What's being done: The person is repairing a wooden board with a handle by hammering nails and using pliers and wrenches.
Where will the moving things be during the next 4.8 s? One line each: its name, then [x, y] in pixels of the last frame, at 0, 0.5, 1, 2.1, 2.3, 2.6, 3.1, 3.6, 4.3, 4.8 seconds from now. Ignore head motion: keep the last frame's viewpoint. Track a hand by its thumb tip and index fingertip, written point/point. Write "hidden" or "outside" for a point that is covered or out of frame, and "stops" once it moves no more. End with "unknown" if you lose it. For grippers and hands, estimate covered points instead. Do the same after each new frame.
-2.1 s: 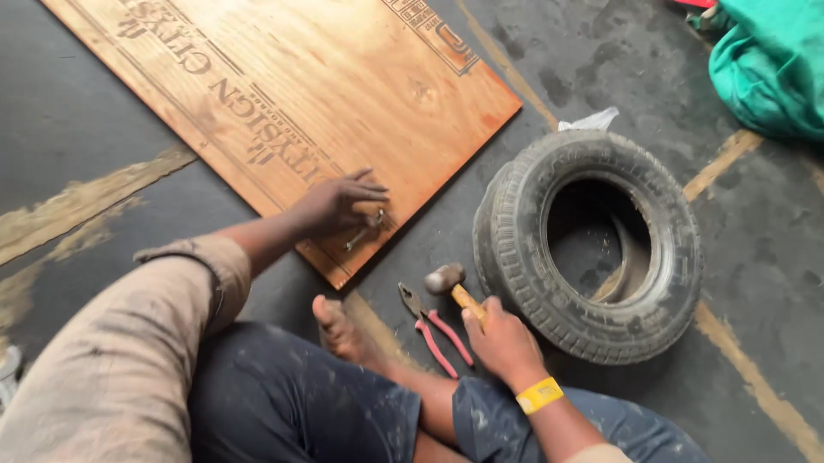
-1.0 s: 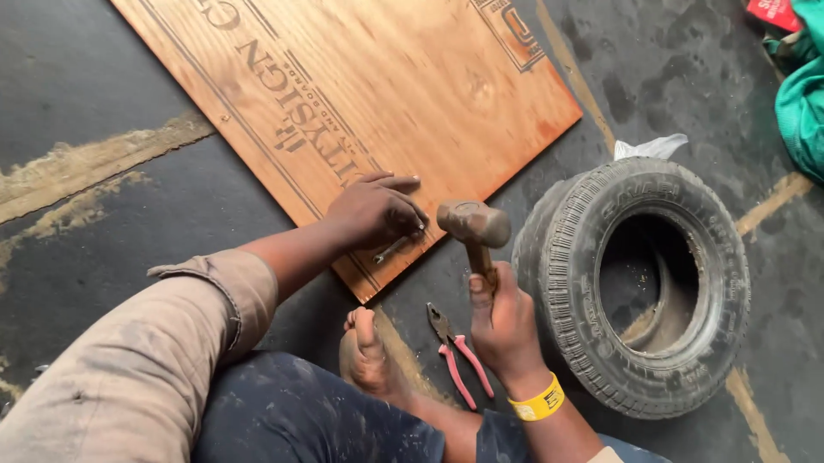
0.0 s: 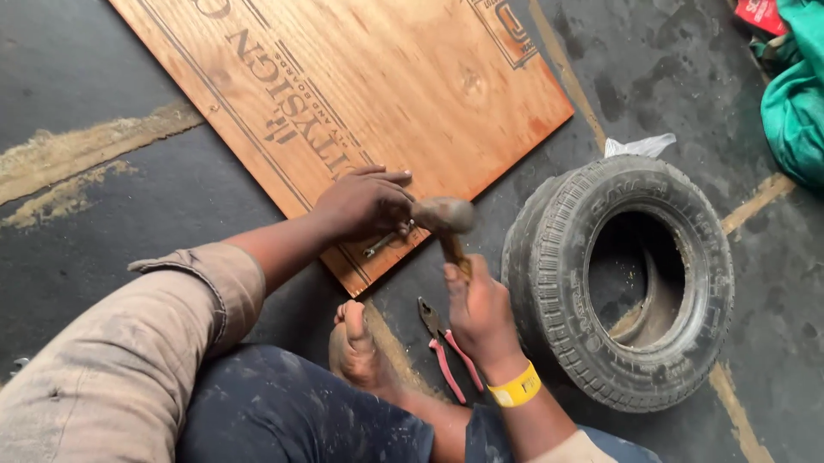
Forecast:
hammer with wooden handle: [449, 237] [482, 239] [459, 241] [449, 240] [434, 237] [432, 240] [431, 238] [485, 309] [473, 287] [455, 300]
left hand: [404, 233]/[409, 216] [397, 233]/[412, 216] [397, 235]/[413, 159] [396, 233]/[410, 159] [395, 234]/[410, 163] [393, 232]/[409, 166] [392, 227]/[408, 165] [380, 217]/[399, 167] [374, 208]/[337, 196] [362, 232]/[343, 177]
right hand: [449, 268]/[458, 271] [471, 268]/[472, 271] [451, 268]/[460, 270] [444, 267]/[452, 268] [434, 262]/[444, 267] [432, 264]/[444, 266] [428, 261]/[441, 263] [487, 334]/[502, 330] [476, 310]/[490, 308] [459, 323]/[479, 316]

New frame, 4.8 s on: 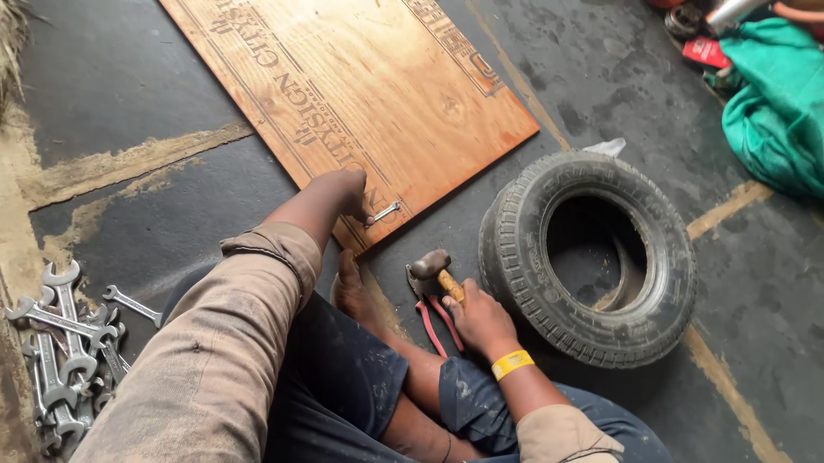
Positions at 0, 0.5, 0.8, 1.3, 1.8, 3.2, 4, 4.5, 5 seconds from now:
hammer with wooden handle: [444, 279] [400, 226] [402, 216] [434, 230] [471, 266] [449, 282] [446, 292] [444, 299] [444, 299]
printed plywood board: [354, 94] [354, 94] [354, 94] [354, 94] [354, 94] [371, 81] [361, 95] [378, 93] [387, 100]
left hand: [367, 227]/[354, 188] [342, 229]/[339, 147] [337, 231]/[339, 146] [331, 227]/[340, 144] [361, 204]/[349, 156] [319, 98]/[311, 107] [320, 135]/[300, 158] [346, 136]/[338, 157] [351, 144]/[346, 163]
right hand: [448, 298]/[467, 296] [409, 248]/[416, 254] [404, 237]/[412, 242] [443, 254]/[451, 258] [475, 282]/[486, 289] [450, 299]/[467, 290] [402, 275]/[412, 236] [401, 266]/[409, 257] [430, 236]/[434, 234]

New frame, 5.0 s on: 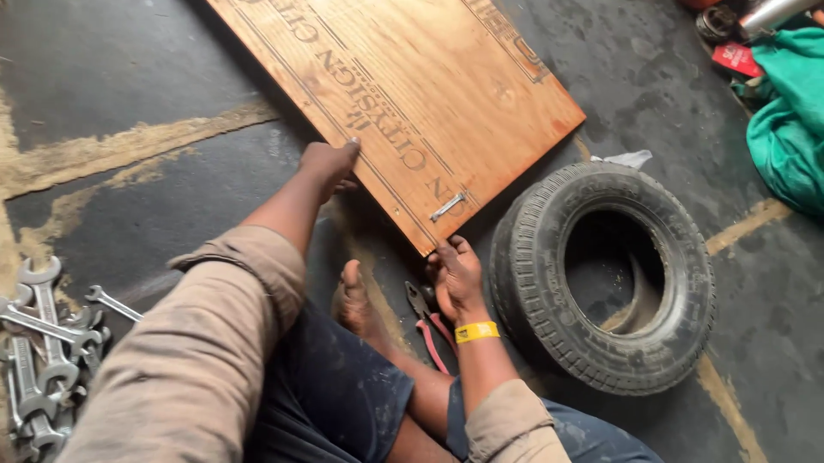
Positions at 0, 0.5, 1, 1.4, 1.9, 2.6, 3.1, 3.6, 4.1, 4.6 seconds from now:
printed plywood board: [403, 95] [392, 90] [385, 101] [365, 117] [352, 99] stops
pile of silver wrenches: [44, 354] [44, 354] [44, 354] [44, 354] [44, 354] [44, 354] [44, 354] [44, 354] [44, 354] [59, 311]
left hand: [360, 139]/[354, 159] [361, 132]/[359, 161] [327, 136]/[325, 157] [294, 161]/[293, 187] [339, 159]/[303, 130] [364, 208]/[385, 192] [165, 325]/[168, 298] [119, 427]/[111, 409] [158, 372]/[154, 360] [135, 283]/[92, 253]
right hand: [443, 241]/[446, 238] [456, 245]/[462, 242] [426, 246]/[419, 249] [386, 262]/[380, 272] [381, 265]/[378, 259] [388, 250]/[378, 260] [373, 255]/[372, 269] [391, 256]/[401, 265] [435, 330]/[432, 305] [409, 314]/[416, 302]

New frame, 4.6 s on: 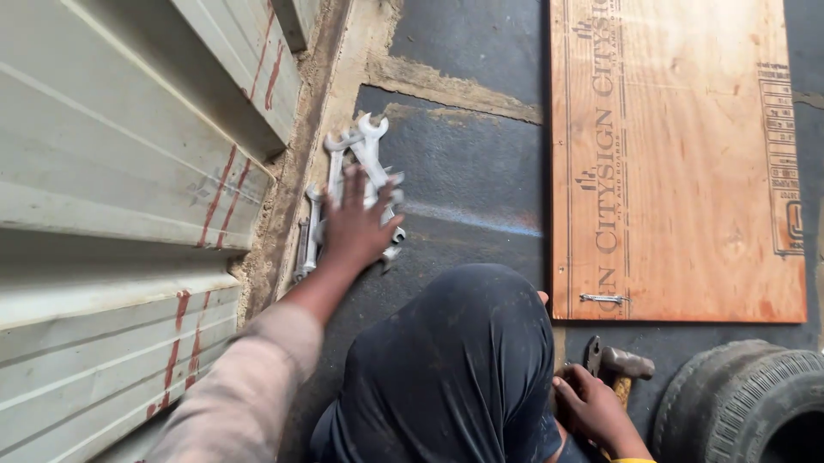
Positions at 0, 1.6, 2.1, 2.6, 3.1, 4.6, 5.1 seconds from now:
worn black tires: [757, 412] outside outside outside stops
pile of silver wrenches: [350, 199] hidden [418, 169] stops
right hand: [555, 382]/[563, 376] outside outside outside outside outside outside

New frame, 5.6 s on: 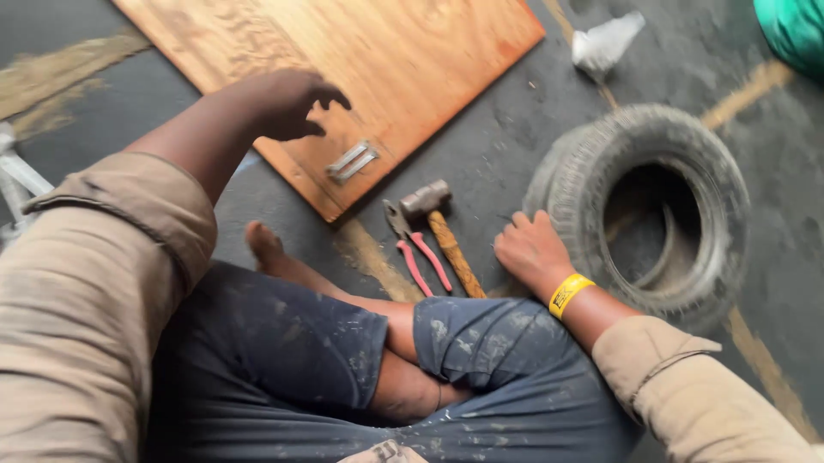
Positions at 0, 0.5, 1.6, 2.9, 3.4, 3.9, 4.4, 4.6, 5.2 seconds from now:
hammer with wooden handle: [443, 234] [443, 234] [443, 234] [453, 184] [375, 168] [384, 164] [413, 163] [456, 161] [469, 172]
small silver wrench: [349, 157] [349, 151] [369, 143] stops
loose steel nail: [498, 223] [486, 195] [357, 163] [365, 164] [364, 155] [361, 160] stops
left hand: [321, 137]/[347, 110] [322, 165]/[342, 148] [343, 165]/[351, 159] [349, 164]/[353, 165] [346, 164]/[355, 163] [345, 162]/[352, 166] [341, 175]/[358, 157] [340, 183]/[366, 153] [348, 168]/[356, 166]
right hand: [510, 248]/[514, 252] [485, 201]/[481, 192] [352, 157]/[342, 148] [458, 186]/[465, 188] [370, 192]/[373, 187] [383, 185]/[387, 173] [414, 180]/[413, 181] [460, 174]/[459, 179] [469, 179]/[476, 190]

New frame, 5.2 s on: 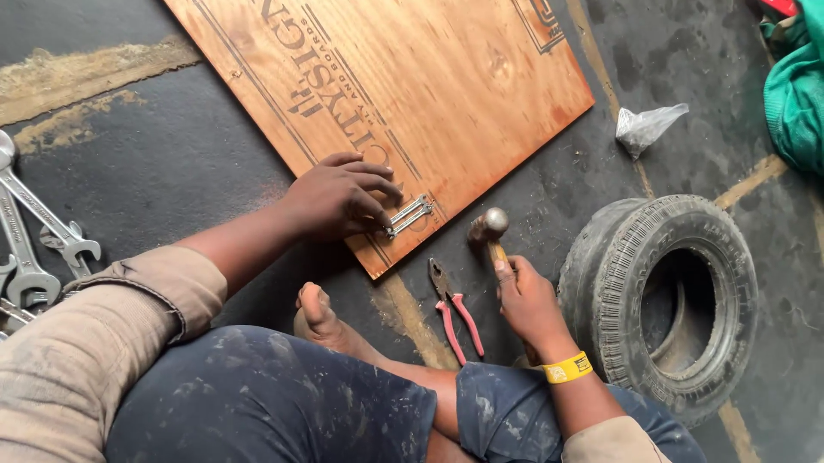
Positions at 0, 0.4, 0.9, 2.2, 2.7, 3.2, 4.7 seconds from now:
hammer with wooden handle: [497, 251] [415, 261] [475, 254] [501, 254] [501, 254] [501, 254] [456, 280]
printed plywood board: [384, 98] [384, 98] [384, 98] [396, 81] [405, 97] [396, 94] [402, 101]
left hand: [373, 235]/[384, 233] [368, 229]/[380, 228] [363, 232]/[384, 229] [314, 143]/[261, 118] [312, 145]/[259, 109] [307, 149]/[256, 114] [381, 239]/[387, 236]
right hand: [500, 263]/[500, 270] [425, 287]/[429, 261] [460, 293]/[465, 273] [368, 244]/[374, 210] [365, 238]/[371, 212] [379, 280]/[392, 262] [440, 310]/[444, 291]

